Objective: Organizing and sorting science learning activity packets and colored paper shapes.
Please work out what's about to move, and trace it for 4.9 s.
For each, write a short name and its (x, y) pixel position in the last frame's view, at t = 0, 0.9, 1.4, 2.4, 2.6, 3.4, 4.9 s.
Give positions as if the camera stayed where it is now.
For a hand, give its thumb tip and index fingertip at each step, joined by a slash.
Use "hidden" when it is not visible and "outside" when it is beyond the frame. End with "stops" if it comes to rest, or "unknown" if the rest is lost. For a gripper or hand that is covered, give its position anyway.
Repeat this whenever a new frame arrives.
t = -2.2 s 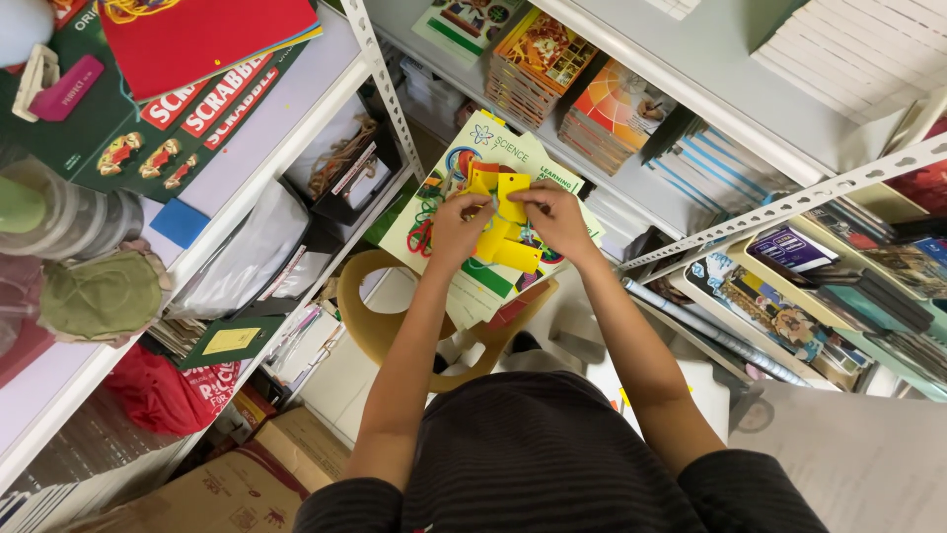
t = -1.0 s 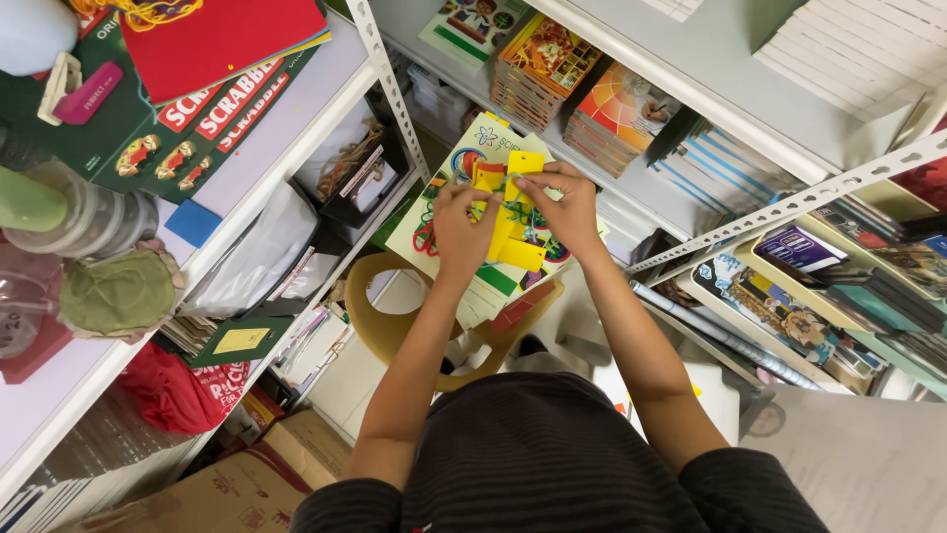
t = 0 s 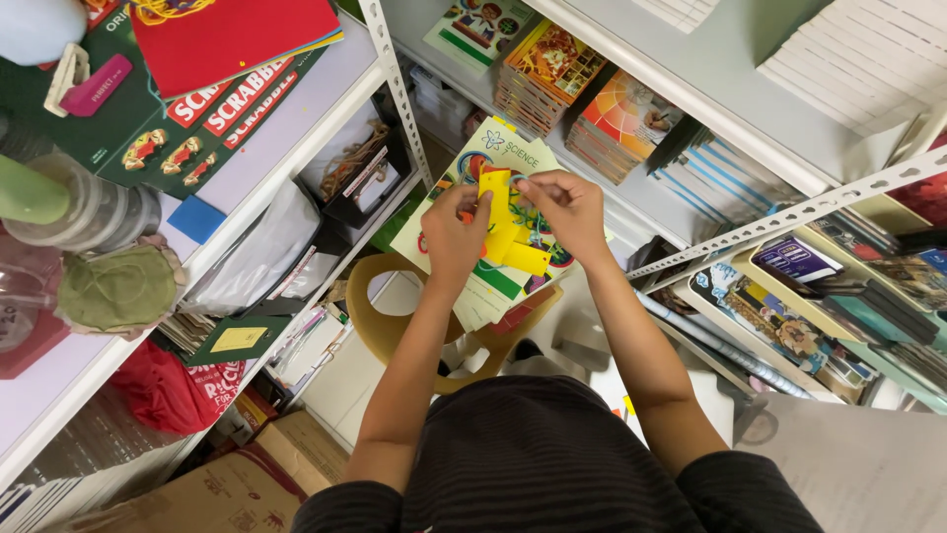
yellow paper tag: (494, 192) (504, 211) (507, 213) (501, 218) (503, 221) (497, 239) (505, 249)
light blue yarn piece: hidden (505, 187) (508, 188) (507, 197) (504, 196) (486, 203) (496, 207)
left hand: (489, 194)/(481, 194) (495, 210)/(485, 204) (500, 211)/(490, 205) (499, 211)/(487, 205) (499, 210)/(497, 204) (472, 191)/(477, 192) (498, 210)/(495, 208)
right hand: (527, 187)/(524, 183) (521, 184)/(521, 176) (522, 188)/(524, 179) (519, 201)/(518, 189) (520, 201)/(519, 191) (505, 225)/(504, 217) (502, 214)/(503, 202)

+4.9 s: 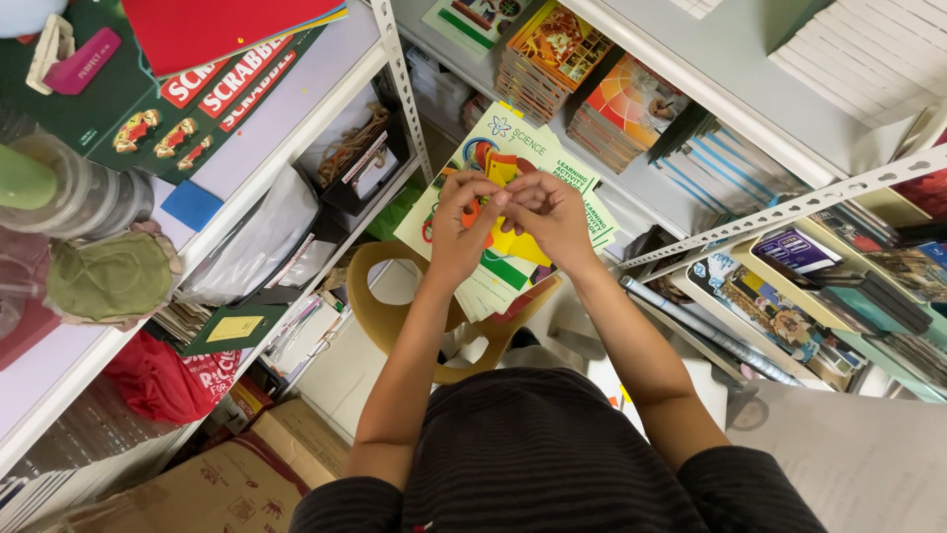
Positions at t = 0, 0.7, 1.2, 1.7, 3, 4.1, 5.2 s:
yellow paper tag: (509, 240) (506, 239) (496, 238) (437, 232) hidden hidden (495, 242)
light blue yarn piece: (500, 197) (494, 202) (474, 201) (442, 184) (406, 190) (414, 219) (481, 203)
left hand: (503, 200)/(499, 197) (492, 193)/(499, 180) (472, 216)/(476, 202) (433, 204)/(435, 193) (399, 207)/(402, 190) (399, 221)/(402, 211) (469, 199)/(475, 194)
right hand: (507, 204)/(507, 191) (501, 217)/(493, 208) (482, 203)/(475, 200) (429, 197)/(423, 162) (397, 215)/(391, 198) (425, 229)/(425, 224) (508, 227)/(502, 211)

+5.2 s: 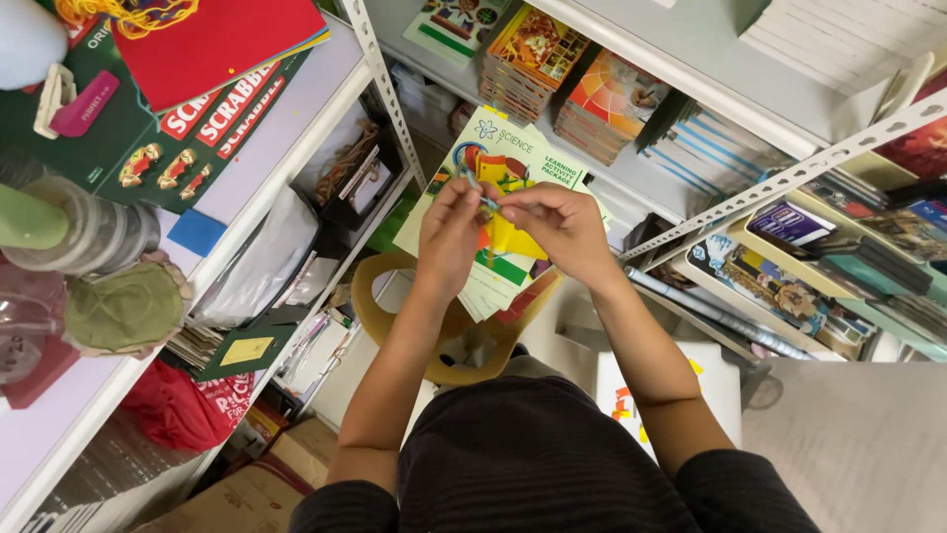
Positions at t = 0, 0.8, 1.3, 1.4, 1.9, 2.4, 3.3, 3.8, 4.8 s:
yellow paper tag: (500, 232) (491, 226) (493, 227) (491, 225) (483, 214) (445, 210) (473, 207) (476, 205) (463, 187)
light blue yarn piece: (482, 195) (485, 199) (475, 211) (471, 209) (453, 186) (449, 184) (473, 185) (484, 187) (461, 161)
left hand: (471, 194)/(475, 188) (471, 193)/(473, 191) (473, 212)/(468, 201) (465, 213)/(461, 197) (444, 192)/(440, 180) (442, 185)/(436, 171) (466, 190)/(465, 180) (472, 187)/(477, 164) (439, 153)/(445, 143)
right hand: (511, 216)/(504, 201) (513, 206)/(510, 201) (480, 209)/(476, 199) (476, 202)/(474, 192) (465, 187)/(468, 178) (463, 182)/(466, 173) (485, 186)/(485, 175) (497, 191)/(490, 195) (491, 178)/(493, 185)

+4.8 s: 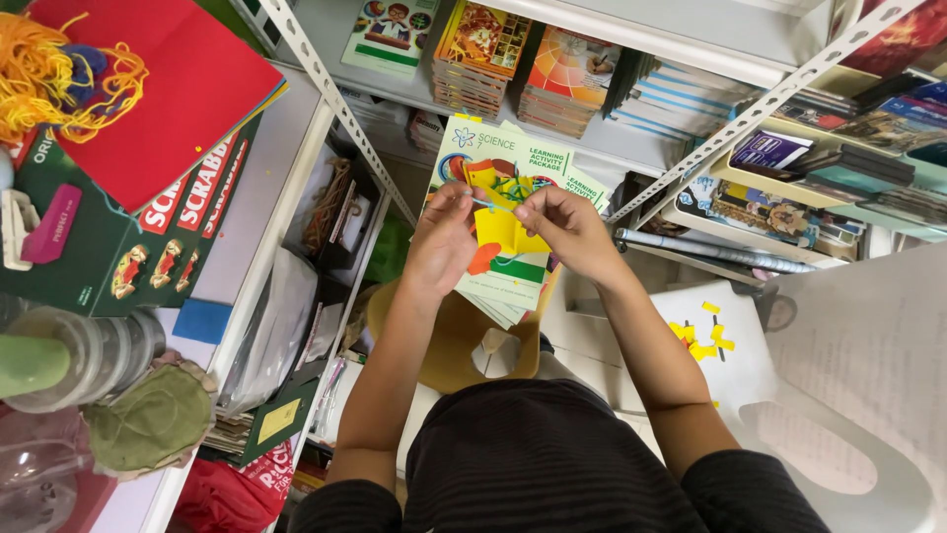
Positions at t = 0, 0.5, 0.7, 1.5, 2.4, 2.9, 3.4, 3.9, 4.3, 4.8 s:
yellow paper tag: (494, 230) (472, 223) (471, 219) (474, 214) (484, 234) stops
light blue yarn piece: (485, 204) (476, 202) (475, 198) (452, 188) (462, 209) (452, 216) hidden hidden hidden hidden
yellow paper tag: hidden hidden hidden hidden (495, 192) (495, 192) (491, 191) (525, 161) (510, 180) (492, 206)
left hand: (462, 203)/(465, 191) (446, 196)/(449, 187) (438, 194)/(443, 186) (457, 199)/(452, 196) (477, 233)/(448, 210) (461, 228)/(435, 206) (468, 228)/(441, 203) (467, 224)/(437, 192) (495, 202)/(482, 181) (477, 195)/(473, 190)
right hand: (521, 213)/(522, 218) (509, 199)/(508, 202) (478, 230)/(484, 183) (475, 221)/(489, 196) (503, 221)/(516, 206) (506, 226)/(515, 203) (500, 219)/(499, 204) (538, 180)/(536, 172) (522, 195)/(521, 180) (515, 214)/(520, 207)

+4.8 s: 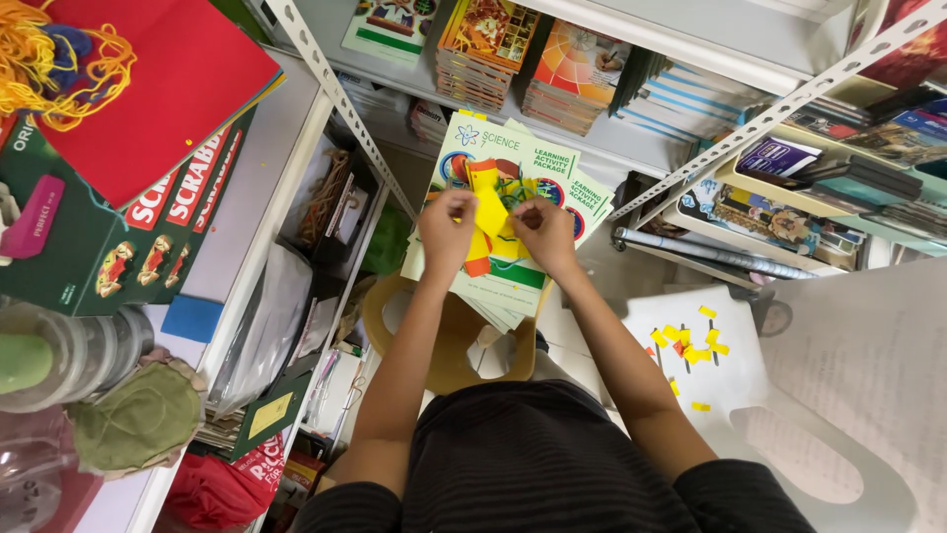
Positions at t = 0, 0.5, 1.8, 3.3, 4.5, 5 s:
yellow paper tag: (490, 212) (449, 204) (481, 210) (476, 186) (468, 180) (475, 203)
green yarn piece: (513, 195) (501, 203) (521, 185) (487, 201) (480, 212) (477, 222)
left hand: (475, 201)/(470, 196) (426, 209)/(424, 204) (497, 204)/(492, 196) (470, 197)/(462, 181) (473, 204)/(468, 189) (471, 200)/(464, 194)
right hand: (513, 220)/(518, 213) (513, 250)/(508, 237) (579, 162)/(572, 165) (493, 196)/(488, 188) (483, 188)/(485, 173) (486, 194)/(484, 182)

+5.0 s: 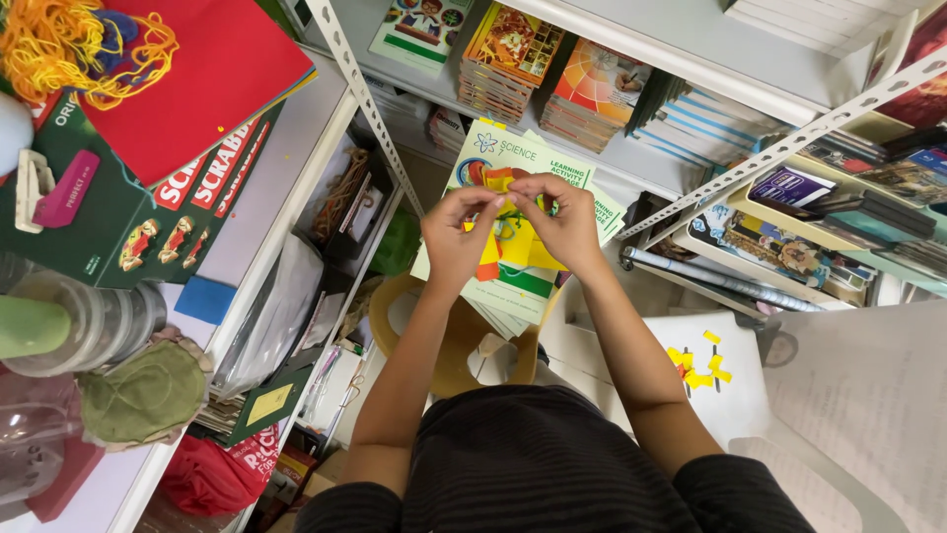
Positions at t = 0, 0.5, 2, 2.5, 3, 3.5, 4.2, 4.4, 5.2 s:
yellow paper tag: (503, 206) (503, 195) (501, 185) (500, 237) (502, 241) (515, 244) (520, 233) (517, 242) (517, 246)
green yarn piece: (507, 224) (482, 189) (471, 192) (483, 204) (485, 199) (496, 216) (492, 221) (495, 220) (494, 228)
left hand: (499, 202)/(493, 197) (435, 177)/(420, 171) (456, 174)/(441, 161) (479, 189)/(463, 173) (482, 201)/(469, 184) (500, 236)/(506, 223) (491, 230)/(486, 240) (504, 238)/(507, 235) (495, 235)/(494, 236)
right hand: (515, 198)/(514, 186) (516, 207)/(512, 196) (492, 207)/(493, 218) (481, 216)/(479, 200) (484, 212)/(487, 198) (496, 204)/(492, 205) (499, 227)/(501, 214) (509, 219)/(507, 214) (498, 228)/(496, 222)

